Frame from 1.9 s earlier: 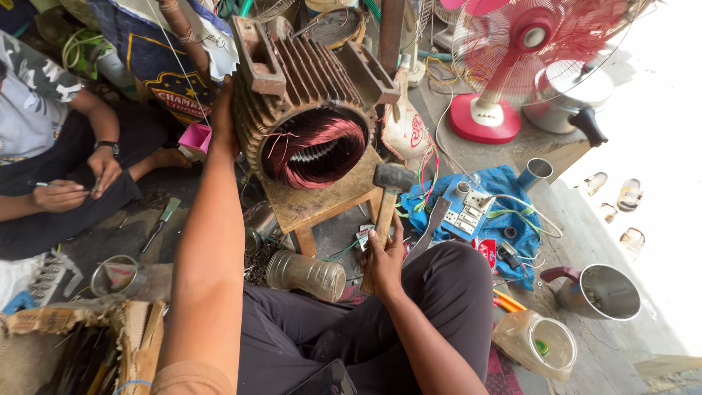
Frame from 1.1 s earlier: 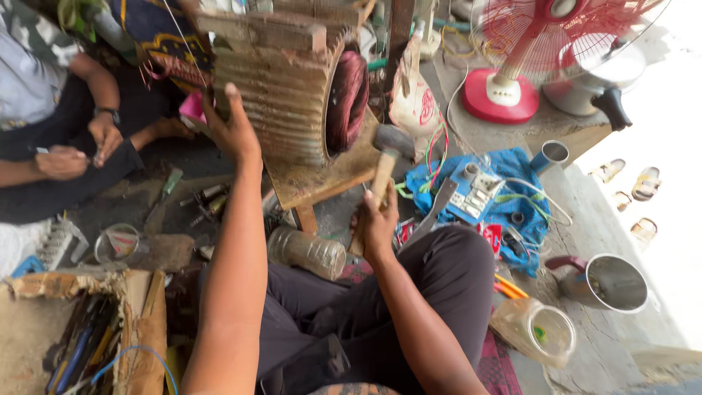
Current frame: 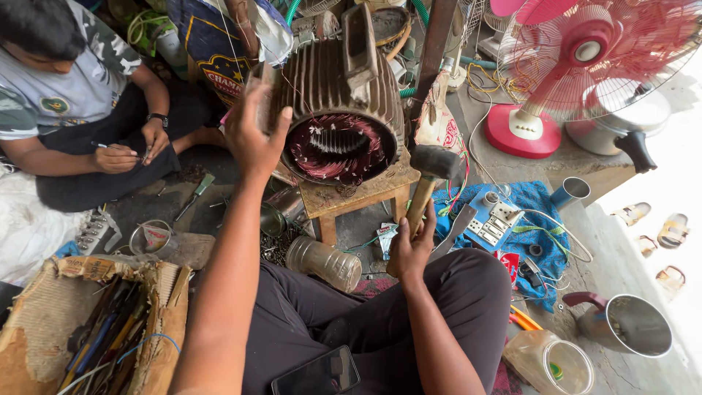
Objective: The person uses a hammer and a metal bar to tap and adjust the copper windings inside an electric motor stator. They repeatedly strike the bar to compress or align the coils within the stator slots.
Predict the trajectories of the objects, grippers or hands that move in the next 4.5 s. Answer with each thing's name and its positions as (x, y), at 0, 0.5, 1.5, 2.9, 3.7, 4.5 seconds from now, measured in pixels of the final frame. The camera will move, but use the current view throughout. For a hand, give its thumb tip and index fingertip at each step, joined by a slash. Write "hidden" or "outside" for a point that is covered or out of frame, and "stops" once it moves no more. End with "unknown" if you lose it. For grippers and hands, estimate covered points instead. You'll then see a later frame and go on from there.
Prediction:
finned motor stator with copper windings: (335, 110) (329, 99) (337, 101) (330, 110) (355, 94) (362, 117)
rubber mallet with wooden handle: (423, 192) (374, 172) (379, 181) outside (408, 41) (431, 94)
left hand: (288, 109)/(267, 88) (314, 116)/(287, 104) (269, 88)/(243, 71) (296, 180)/(293, 167) (304, 111)/(285, 80) (382, 120)/(321, 77)
right hand: (404, 219)/(431, 199) (370, 219)/(388, 192) (380, 218)/(391, 192) (320, 19)/(346, 3) (402, 63)/(434, 57) (428, 105)/(427, 98)

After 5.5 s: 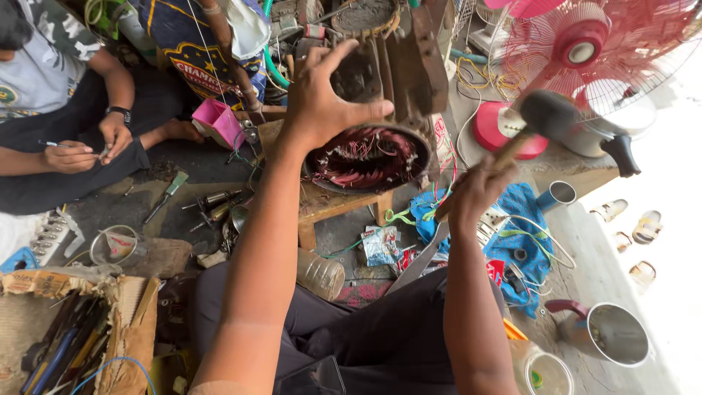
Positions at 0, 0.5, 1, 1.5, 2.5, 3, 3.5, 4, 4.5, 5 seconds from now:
finned motor stator with copper windings: (371, 110) (373, 104) (376, 109) (378, 89) (371, 108) (375, 103) (375, 106) (372, 106) (368, 113) (355, 125)
rubber mallet with wooden handle: (518, 143) (418, 208) (409, 194) (382, 164) (434, 214) (396, 187) (385, 193) (387, 197) (484, 185) (455, 167)
left hand: (384, 113)/(347, 43) (376, 108)/(328, 49) (393, 105)/(344, 45) (393, 104)/(344, 40) (352, 130)/(339, 81) (350, 128)/(338, 94) (351, 132)/(340, 94) (348, 133)/(335, 95) (234, 94)/(264, 77) (267, 105)/(300, 96)
right hand: (485, 158)/(496, 158) (403, 236)/(422, 223) (401, 223)/(415, 205) (384, 204)/(391, 192) (424, 222)/(446, 212) (403, 226)/(411, 201) (406, 199)/(395, 185) (408, 207)/(403, 193) (457, 177)/(471, 169) (432, 166)/(444, 150)

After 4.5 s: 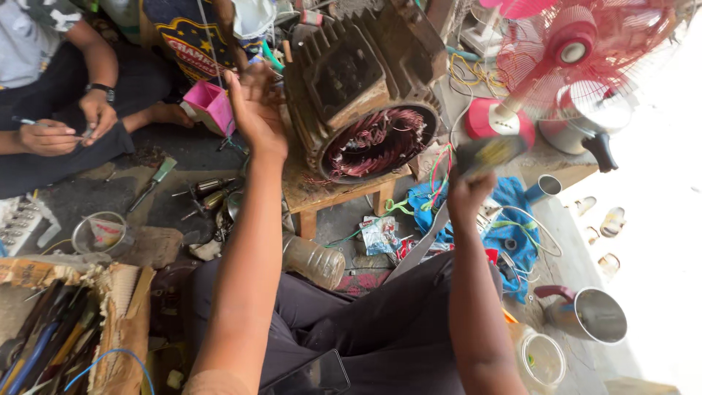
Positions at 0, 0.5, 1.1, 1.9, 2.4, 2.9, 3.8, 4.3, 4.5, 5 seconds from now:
finned motor stator with copper windings: (364, 99) (349, 112) (329, 134) (353, 97) (366, 85) (368, 76) (358, 83) (363, 100) (356, 90) (357, 90)
rubber mallet with wooden handle: (478, 170) (448, 153) (421, 140) (428, 151) (430, 182) (409, 166) (391, 183) (408, 187) (409, 181) (404, 199)
left hand: (227, 75)/(258, 59) (258, 90)/(291, 82) (219, 128)/(255, 108) (265, 26)/(272, 28) (340, 144)/(292, 92) (346, 148)/(283, 128) (341, 154)/(293, 143) (344, 153)/(293, 142) (341, 157)/(294, 147) (341, 153)/(291, 139)
right hand: (453, 163)/(466, 155) (426, 153)/(437, 137) (410, 142)/(408, 138) (408, 152)/(416, 156) (412, 189)/(440, 175) (396, 193)/(409, 165) (389, 198)/(387, 165) (411, 191)/(405, 157) (405, 204)/(400, 169) (402, 203)/(410, 177)

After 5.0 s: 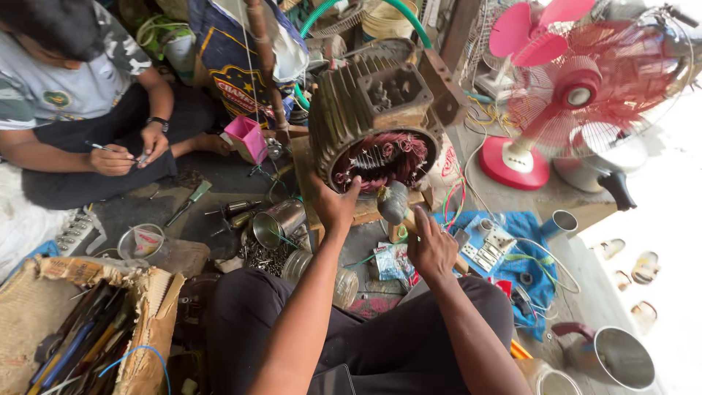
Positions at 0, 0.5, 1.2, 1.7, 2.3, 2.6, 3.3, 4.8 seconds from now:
finned motor stator with copper windings: (376, 123) (378, 130) (374, 119) (381, 142) (372, 127) (375, 127) (383, 134) (380, 128)
rubber mallet with wooden handle: (412, 223) (382, 237) (408, 189) (389, 224) (405, 205) (400, 209) (397, 214) (370, 226)
left hand: (358, 176)/(315, 161) (358, 206)/(311, 184) (366, 183)/(314, 174) (364, 189)/(317, 179) (361, 187)/(315, 177) (358, 191)/(315, 179) (363, 191)/(322, 178) (335, 157)/(341, 119)
right hand: (411, 226)/(419, 202) (393, 252)/(399, 239) (407, 222)/(409, 201) (412, 236)/(415, 206) (415, 228)/(415, 202) (415, 227)/(415, 202) (430, 219)/(421, 193) (378, 218)/(353, 215)

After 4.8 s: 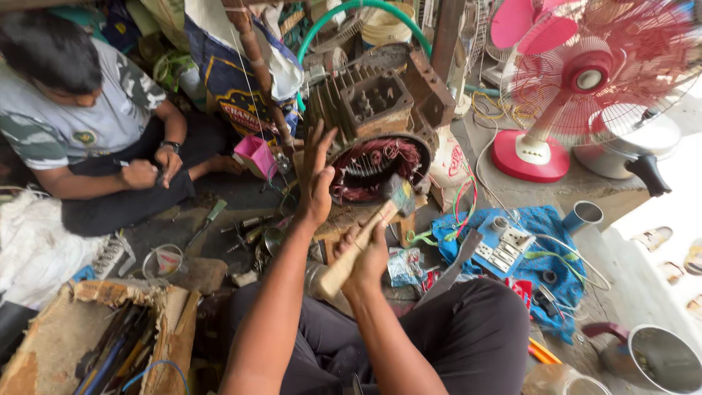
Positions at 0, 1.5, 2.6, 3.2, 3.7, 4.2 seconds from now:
finned motor stator with copper windings: (371, 129) (378, 126) (377, 115) (377, 128) (377, 125) (381, 129)
rubber mallet with wooden handle: (373, 227) (387, 231) (392, 204) (425, 176) (406, 224) (367, 205)
left hand: (328, 162)/(332, 125) (362, 141)/(341, 129) (357, 137)/(338, 126) (363, 150)/(347, 135) (348, 148)/(342, 130) (354, 152)/(348, 133)
right hand: (380, 219)/(354, 217) (397, 248)/(399, 229) (404, 231)/(393, 206) (437, 210)/(434, 188) (387, 245)/(399, 235) (366, 220)/(377, 214)

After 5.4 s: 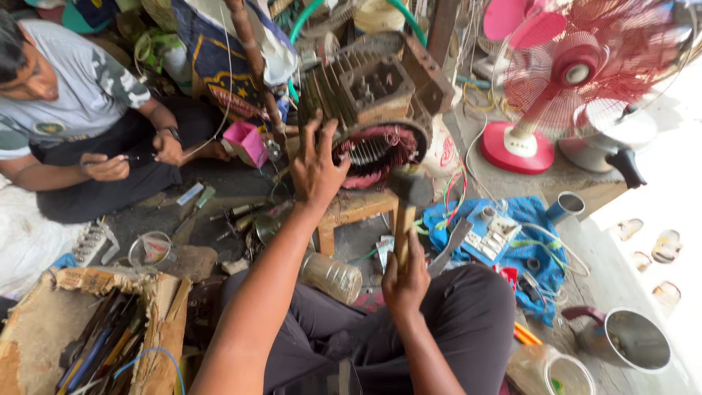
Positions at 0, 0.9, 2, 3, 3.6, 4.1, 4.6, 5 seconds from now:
rubber mallet with wooden handle: (406, 219) (390, 205) (433, 227) (400, 189) (401, 202) (366, 189) (424, 228) (423, 233)
left hand: (343, 155)/(332, 120) (339, 151)/(332, 119) (347, 160)/(295, 156) (347, 159)/(303, 152) (330, 163)/(309, 156) (326, 166)/(305, 161) (340, 160)/(294, 147) (340, 161)/(293, 147)
right hand: (392, 249)/(412, 227) (393, 227)/(392, 201) (406, 233)/(419, 235) (392, 219)/(407, 192) (386, 219)/(408, 204) (362, 220)/(375, 198) (404, 241)/(413, 237) (398, 247)/(424, 239)

